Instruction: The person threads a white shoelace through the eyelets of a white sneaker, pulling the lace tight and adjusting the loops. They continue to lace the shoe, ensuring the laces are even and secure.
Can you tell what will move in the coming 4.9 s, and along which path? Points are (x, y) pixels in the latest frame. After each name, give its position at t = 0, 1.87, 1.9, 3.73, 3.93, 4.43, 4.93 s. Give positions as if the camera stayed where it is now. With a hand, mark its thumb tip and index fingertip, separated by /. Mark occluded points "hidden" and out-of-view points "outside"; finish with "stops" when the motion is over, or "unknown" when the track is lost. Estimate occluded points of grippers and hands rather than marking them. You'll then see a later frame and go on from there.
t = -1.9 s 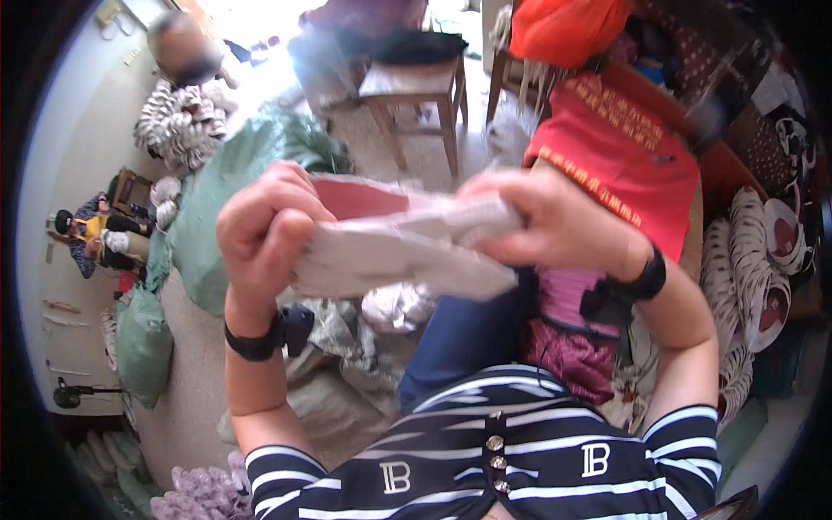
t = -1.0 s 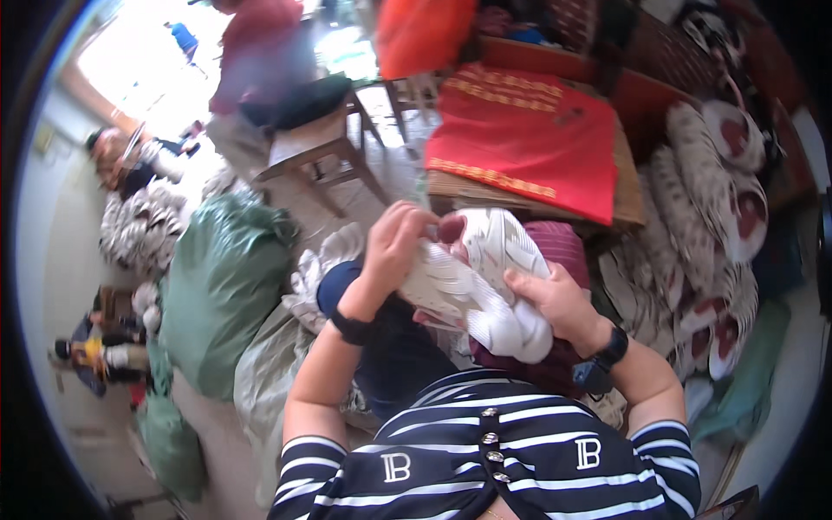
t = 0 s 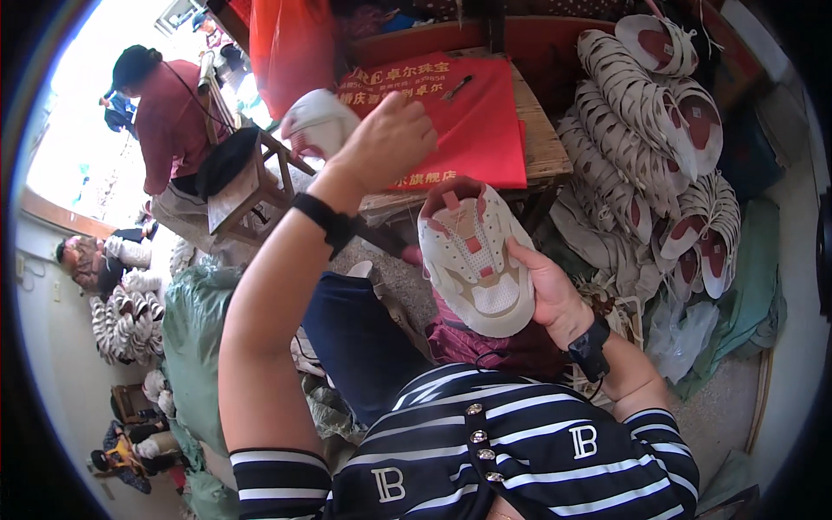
white sneaker upper with pink tongue loops: (473, 257) (455, 272) (459, 269) (488, 279) (493, 277) (489, 258) (483, 261)
white sneaker upper with red insole: (320, 125) (380, 200) (381, 199) (398, 105) stops
red cloth bag with yellow lettering: (455, 123) (455, 123) (455, 123) (455, 123) (455, 123) (434, 124) (441, 136)
left hand: (434, 147)/(420, 143) (419, 236)/(416, 233) (417, 231)/(415, 228) (480, 247)/(449, 196) (484, 235)/(462, 193) (473, 227)/(449, 196) (475, 254)/(440, 204)
right hand: (511, 240)/(480, 237) (497, 250)/(478, 239) (496, 249)/(478, 239) (535, 241)/(537, 227) (497, 216)/(498, 194) (532, 163)/(526, 177) (542, 192)/(543, 185)

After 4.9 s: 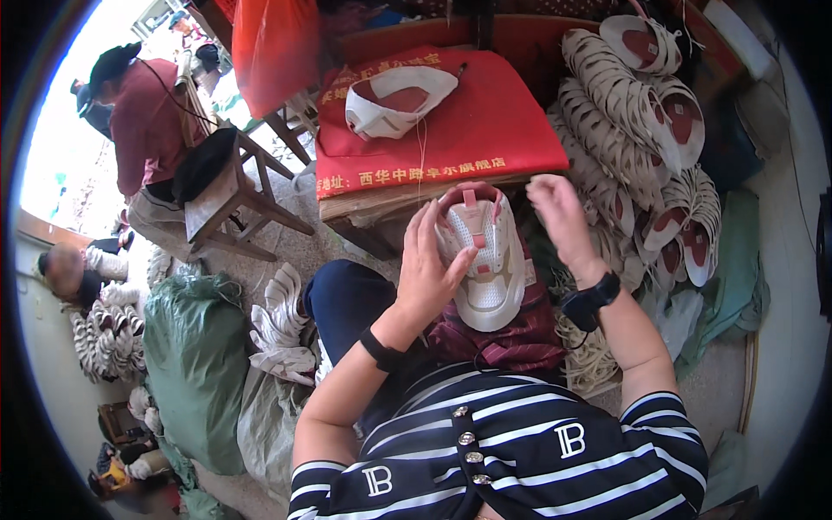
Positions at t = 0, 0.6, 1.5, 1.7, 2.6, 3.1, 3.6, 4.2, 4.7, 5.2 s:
maroon striped cloth: (501, 341) (501, 341) (501, 341) (501, 341) (501, 341) (501, 341) (497, 321) (503, 322) (503, 336) (503, 336)
left hand: (470, 251)/(434, 201) (438, 269)/(419, 224) (387, 403)/(399, 404) (384, 394)/(395, 396) (370, 264)/(377, 238) (463, 260)/(478, 226) (440, 333)/(443, 323) (465, 363)/(468, 346) (465, 358)/(465, 341) (434, 339)/(438, 326)
right hand: (535, 187)/(534, 180) (510, 231)/(503, 203) (521, 280)/(516, 289) (515, 284)/(511, 293) (567, 357)/(562, 363) (577, 284)/(567, 290) (533, 362)/(538, 354) (625, 388)/(627, 386) (585, 333)/(588, 335) (577, 311)/(578, 315)

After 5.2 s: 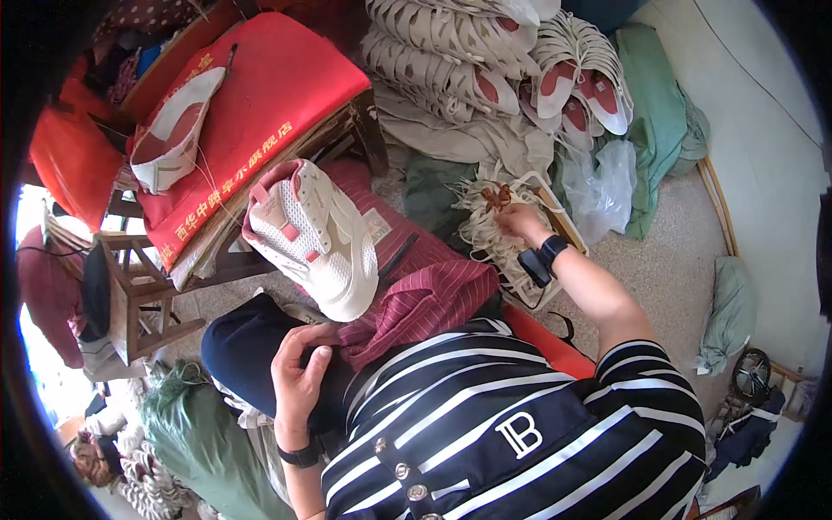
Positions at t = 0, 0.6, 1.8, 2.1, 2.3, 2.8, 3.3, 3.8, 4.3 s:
white shoelace: (504, 227) (352, 317) (316, 272) (275, 168) (266, 169) (303, 181) (324, 241) (326, 250) (323, 256)
left hand: (330, 346)/(328, 330) (365, 347)/(359, 288) (310, 280)/(324, 283) (283, 249)/(245, 227) (280, 222)/(260, 209) (262, 249)/(246, 234) (326, 269)/(311, 248) (334, 273)/(316, 253) (333, 271)/(313, 256)
right hand: (494, 216)/(498, 219) (375, 314)/(372, 314) (322, 270)/(325, 271) (287, 166)/(286, 165) (272, 162)/(272, 159) (311, 178)/(307, 177) (339, 236)/(337, 233) (341, 252)/(338, 249) (332, 253)/(329, 249)

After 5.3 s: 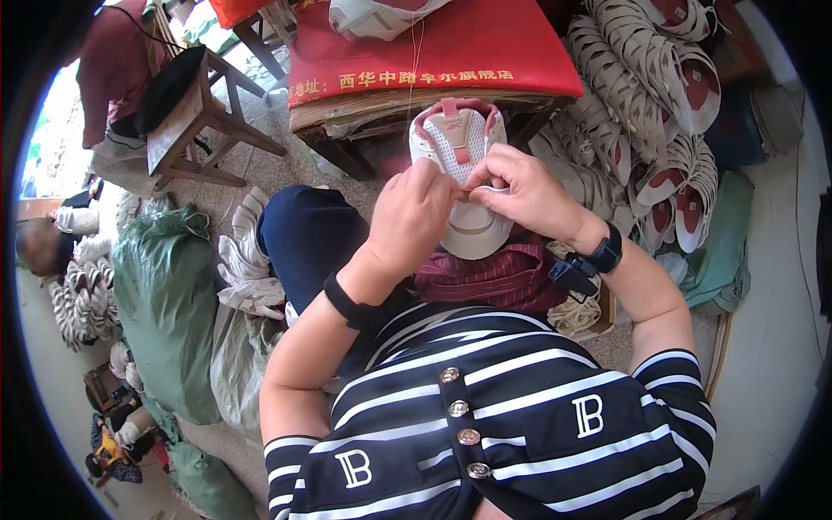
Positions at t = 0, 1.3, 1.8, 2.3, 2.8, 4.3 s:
white shoelace: (478, 190) (437, 193) (445, 192) (455, 188) (465, 186) (482, 187)
left hand: (445, 194)/(445, 185) (144, 288)/(145, 284) (173, 257)/(175, 245) (406, 174)/(418, 184) (439, 194)/(441, 215) (452, 184)/(440, 179)
right hand: (479, 195)/(476, 186) (514, 198)/(513, 197) (618, 195)/(611, 192) (609, 203)/(606, 197) (499, 173)/(497, 174) (495, 182)/(467, 158)

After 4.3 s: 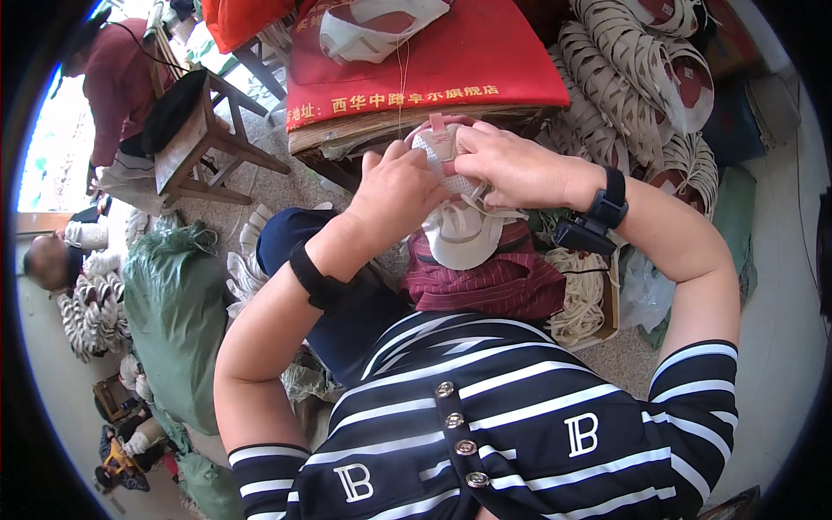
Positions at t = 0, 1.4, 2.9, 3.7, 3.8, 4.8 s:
white shoelace: (473, 201) (469, 194) (506, 71) (428, 181) (429, 182) (434, 191)
left hand: (443, 200)/(432, 196) (452, 169)/(450, 165) (456, 171)/(479, 204) (382, 159)/(396, 174) (384, 158)/(397, 172) (371, 179)/(390, 192)
right hand: (485, 196)/(457, 174) (463, 139)/(465, 154) outside (496, 210)/(500, 192) (497, 208)/(501, 193) (504, 187)/(505, 179)

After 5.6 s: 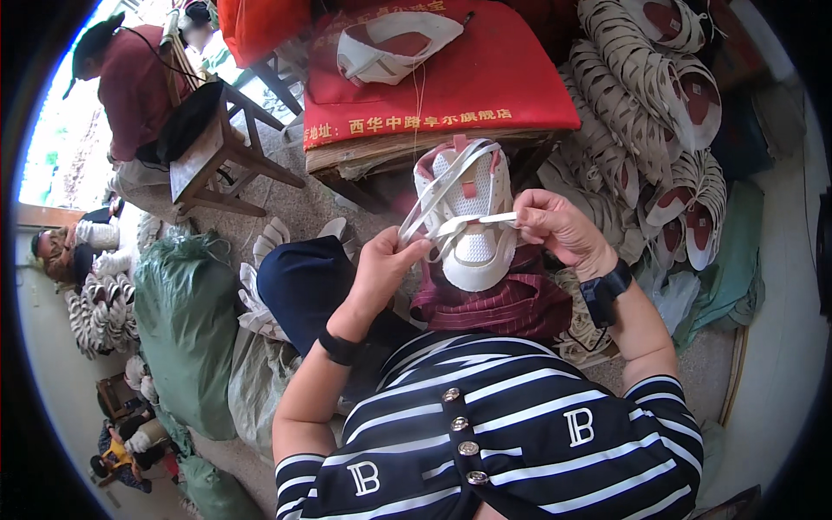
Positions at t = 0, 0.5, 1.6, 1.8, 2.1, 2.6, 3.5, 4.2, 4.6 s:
white shoelace: (455, 224) (462, 222) (435, 87) (468, 73) (429, 77) (462, 204) (466, 217) stops
left hand: (428, 246)/(426, 246) (438, 261)/(427, 254) outside outside outside (219, 177)/(225, 177) (341, 197)/(359, 196) (440, 223)/(446, 250) (449, 221)/(441, 238)
right hand: (523, 211)/(524, 220) (514, 245)/(514, 250) (491, 303)/(475, 278) (491, 297)/(475, 278) (469, 213)/(460, 180) (606, 89)/(576, 69) (549, 167)/(546, 158) (504, 205)/(508, 214) (498, 212)/(504, 207)

